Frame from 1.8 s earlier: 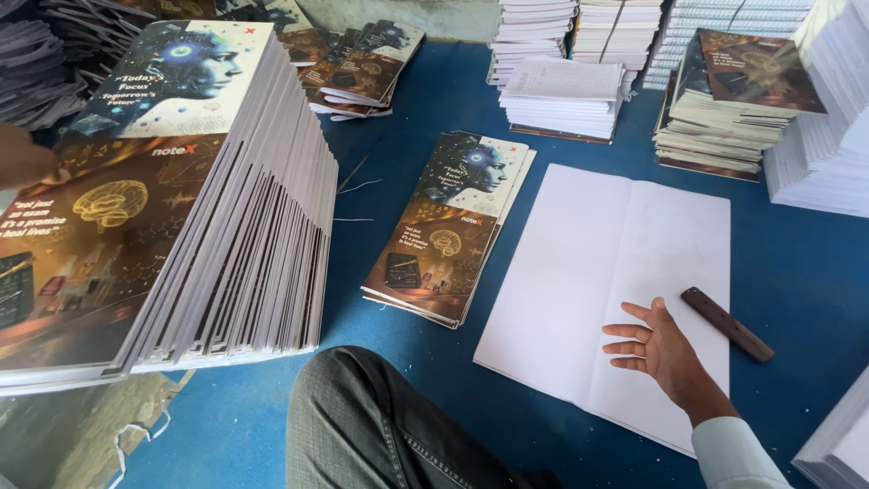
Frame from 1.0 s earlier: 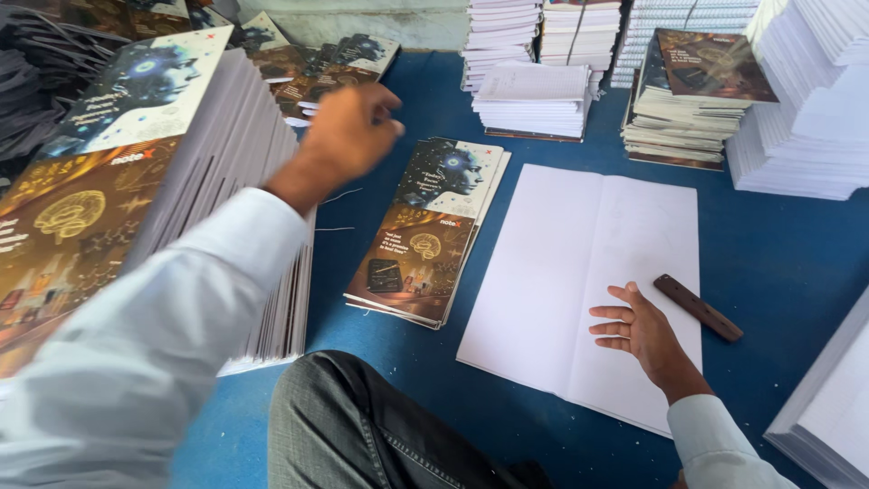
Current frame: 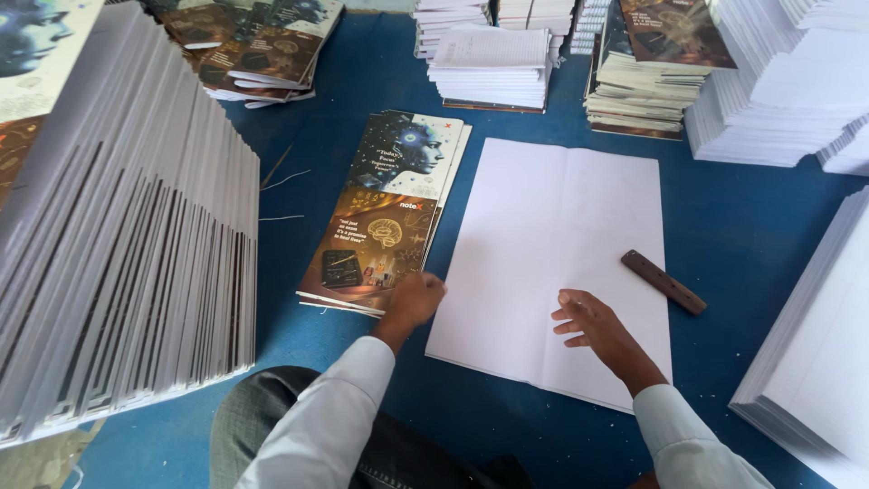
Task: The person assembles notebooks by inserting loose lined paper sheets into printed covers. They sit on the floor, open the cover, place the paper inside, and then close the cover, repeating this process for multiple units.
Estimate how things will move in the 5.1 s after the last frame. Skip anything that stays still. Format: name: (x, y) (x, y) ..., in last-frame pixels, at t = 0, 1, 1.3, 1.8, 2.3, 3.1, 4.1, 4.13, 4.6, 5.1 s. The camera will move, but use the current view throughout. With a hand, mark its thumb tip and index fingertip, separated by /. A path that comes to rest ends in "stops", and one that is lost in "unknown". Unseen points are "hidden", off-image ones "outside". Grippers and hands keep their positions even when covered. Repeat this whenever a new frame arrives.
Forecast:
folded bundle of lined paper: (824, 340) (824, 340) (824, 340) (824, 340) (824, 340) (824, 340) (824, 340) (824, 340) (824, 340) outside
left hand: (444, 287)/(442, 290) (488, 289)/(475, 300) (489, 289)/(477, 300) (495, 288)/(482, 298) (488, 283)/(470, 290) (466, 297)/(455, 287) stops
right hand: (561, 295)/(564, 297) (508, 312)/(503, 323) (504, 317)/(499, 326) (507, 324)/(501, 332) (505, 322)/(514, 333) (509, 312)/(515, 320) (759, 291)/(775, 299) (762, 295)/(779, 303) (764, 335)/(815, 330) (785, 346)/(811, 344)

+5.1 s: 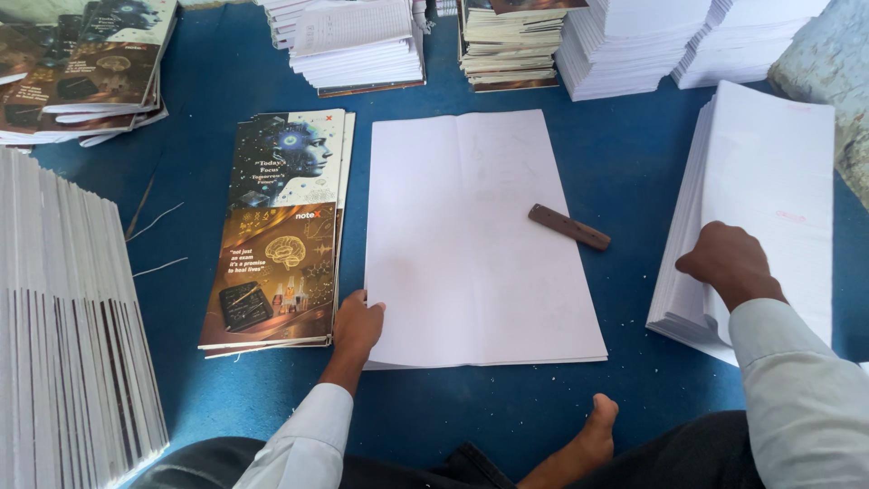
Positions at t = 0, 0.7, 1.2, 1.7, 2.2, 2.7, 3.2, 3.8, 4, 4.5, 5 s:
white folded index sheet: (471, 235) (471, 234) (472, 235) (470, 234) (472, 234) (472, 234) (470, 238) (444, 246) stops
folded bundle of lined paper: (769, 217) (757, 222) (753, 223) (739, 223) (726, 219) (740, 180) (660, 174) (531, 224) (515, 229) (532, 235) (519, 229)
left hand: (381, 304)/(368, 294) (381, 304)/(370, 294) (380, 306)/(370, 297) (379, 305)/(368, 296) (376, 299)/(368, 291) (380, 297)/(367, 285) (370, 295)/(359, 281) (361, 291)/(352, 274) stops
right hand: (682, 267)/(703, 259) (721, 250)/(762, 266) (738, 258)/(792, 270) (722, 255)/(779, 279) (734, 253)/(752, 263) (757, 207)/(759, 195) (664, 192)/(662, 179) (562, 227)/(558, 211) (542, 233)/(540, 223) (552, 237)/(557, 228) (538, 234)/(541, 226)

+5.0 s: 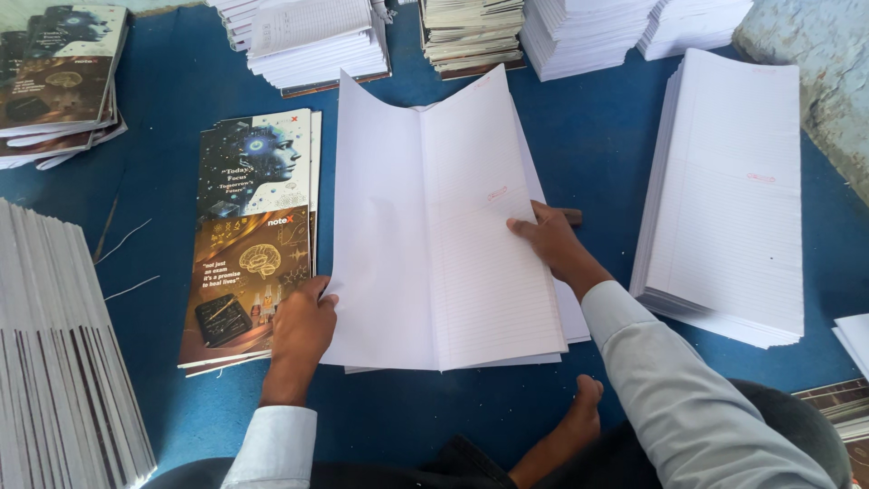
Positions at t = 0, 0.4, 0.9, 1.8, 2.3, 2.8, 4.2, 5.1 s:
left hand: (333, 296)/(324, 279) (334, 296)/(325, 279) (338, 300)/(329, 282) (335, 325)/(319, 306) (347, 313)/(341, 299) (346, 323)/(334, 308) (359, 301)/(356, 291) (423, 280)/(421, 265)
right hand: (510, 222)/(513, 214) (506, 222)/(510, 212) (505, 223)/(507, 210) (510, 233)/(515, 218) (521, 236)/(521, 222) (509, 239)/(513, 220) (514, 229)/(515, 220) (506, 234)/(505, 223)

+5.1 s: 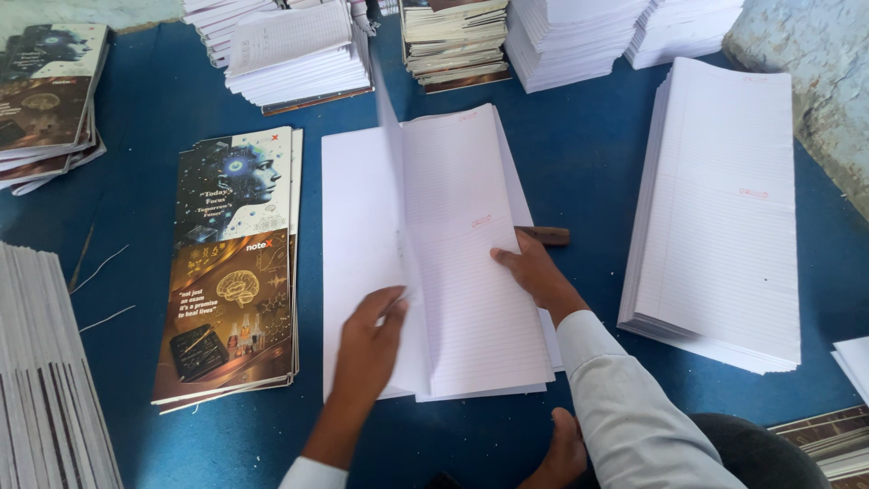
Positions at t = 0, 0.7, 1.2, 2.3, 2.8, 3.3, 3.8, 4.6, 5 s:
white folded index sheet: (407, 258) (456, 245) (456, 245) (424, 244) (423, 229) (413, 241) (411, 249) (413, 241) (377, 245)
folded bundle of lined paper: (464, 247) (515, 317) (512, 300) (479, 243) (478, 227) (472, 235) (419, 252) (417, 244) (381, 248)
left hand: (407, 302)/(406, 286) (503, 302)/(499, 310) (436, 283)/(429, 270) (387, 229)/(396, 231) (381, 209)/(390, 213) (384, 215)/(377, 212) (404, 219)/(398, 214) (368, 222)/(369, 215) (331, 231)/(333, 219)
right hand: (493, 251)/(493, 239) (494, 249)/(490, 245) (494, 252)/(493, 244) (484, 253)/(492, 233) (475, 246)/(478, 223) (449, 258)/(447, 239) (459, 240)/(428, 252) (557, 193)/(464, 188) (439, 237)/(435, 207)

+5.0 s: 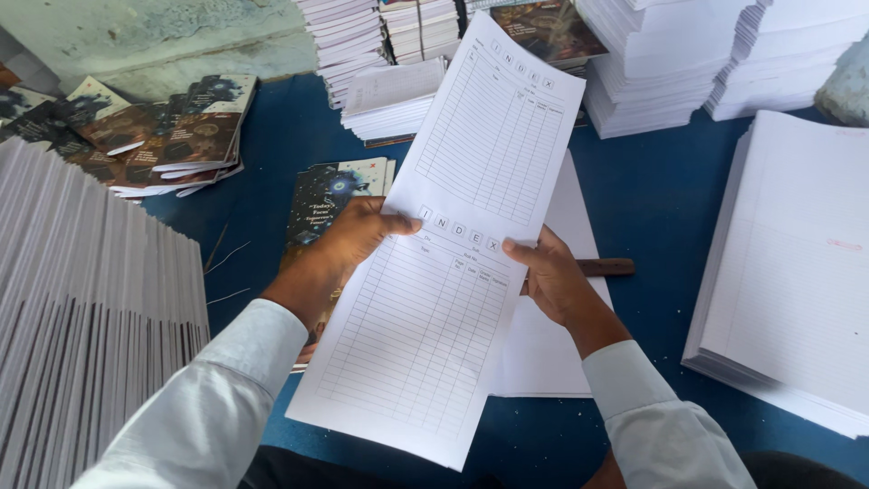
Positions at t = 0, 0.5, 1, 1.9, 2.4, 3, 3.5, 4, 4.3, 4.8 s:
white folded index sheet: (451, 244) (353, 250) outside outside outside outside outside (183, 301) (333, 265) (476, 274)
folded bundle of lined paper: (454, 247) (356, 252) outside outside outside outside outside (187, 303) (337, 268) (480, 276)
left hand: (418, 228)/(419, 222) (306, 213)/(313, 207) outside outside outside outside outside (85, 289)/(120, 288) (237, 238)/(269, 250) (324, 300)/(328, 304)
right hand: (501, 242)/(500, 221) (434, 229)/(427, 198) (67, 280)/(107, 238) outside outside outside (33, 355)/(66, 321) (235, 291)/(244, 258) (379, 264)/(382, 236) (510, 284)/(511, 270)

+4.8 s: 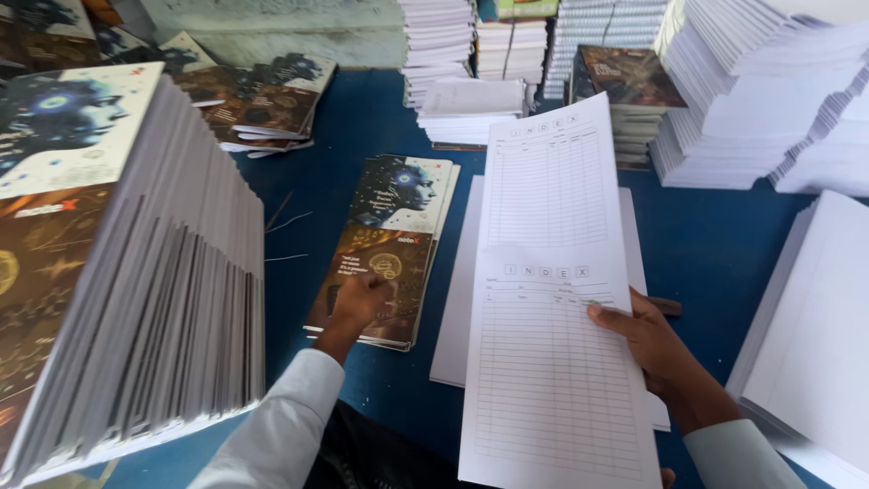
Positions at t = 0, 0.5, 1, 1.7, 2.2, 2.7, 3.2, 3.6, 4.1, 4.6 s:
white folded index sheet: (554, 292) (545, 299) (547, 300) (550, 303) (550, 302) (549, 307) (544, 316) (573, 322) (578, 309) (588, 289)
folded bundle of lined paper: (557, 295) (547, 302) (549, 303) (552, 305) (552, 305) (552, 309) (547, 319) (576, 325) (580, 311) (591, 291)
printed noteX notebook cover: (384, 244) (384, 244) (388, 239) (400, 240) (405, 241) (428, 238) (485, 259) (509, 302) (504, 301) (515, 281)
left hand: (393, 287)/(391, 292) (425, 337)/(391, 295) (418, 341)/(402, 315) (427, 303)/(419, 304) (412, 272)/(411, 278) (434, 260)/(434, 271) (488, 317)/(477, 323) (497, 330)/(508, 339) (452, 293)/(450, 294) (461, 283)/(469, 277)
right hand: (592, 308)/(585, 295) (577, 320)/(573, 307) (575, 320)/(574, 305) (580, 323)/(578, 310) (582, 321)/(582, 308) (578, 323)/(580, 310) (567, 329)/(570, 313) (567, 331)/(566, 318) (565, 321)/(562, 311) (572, 317)/(568, 302)

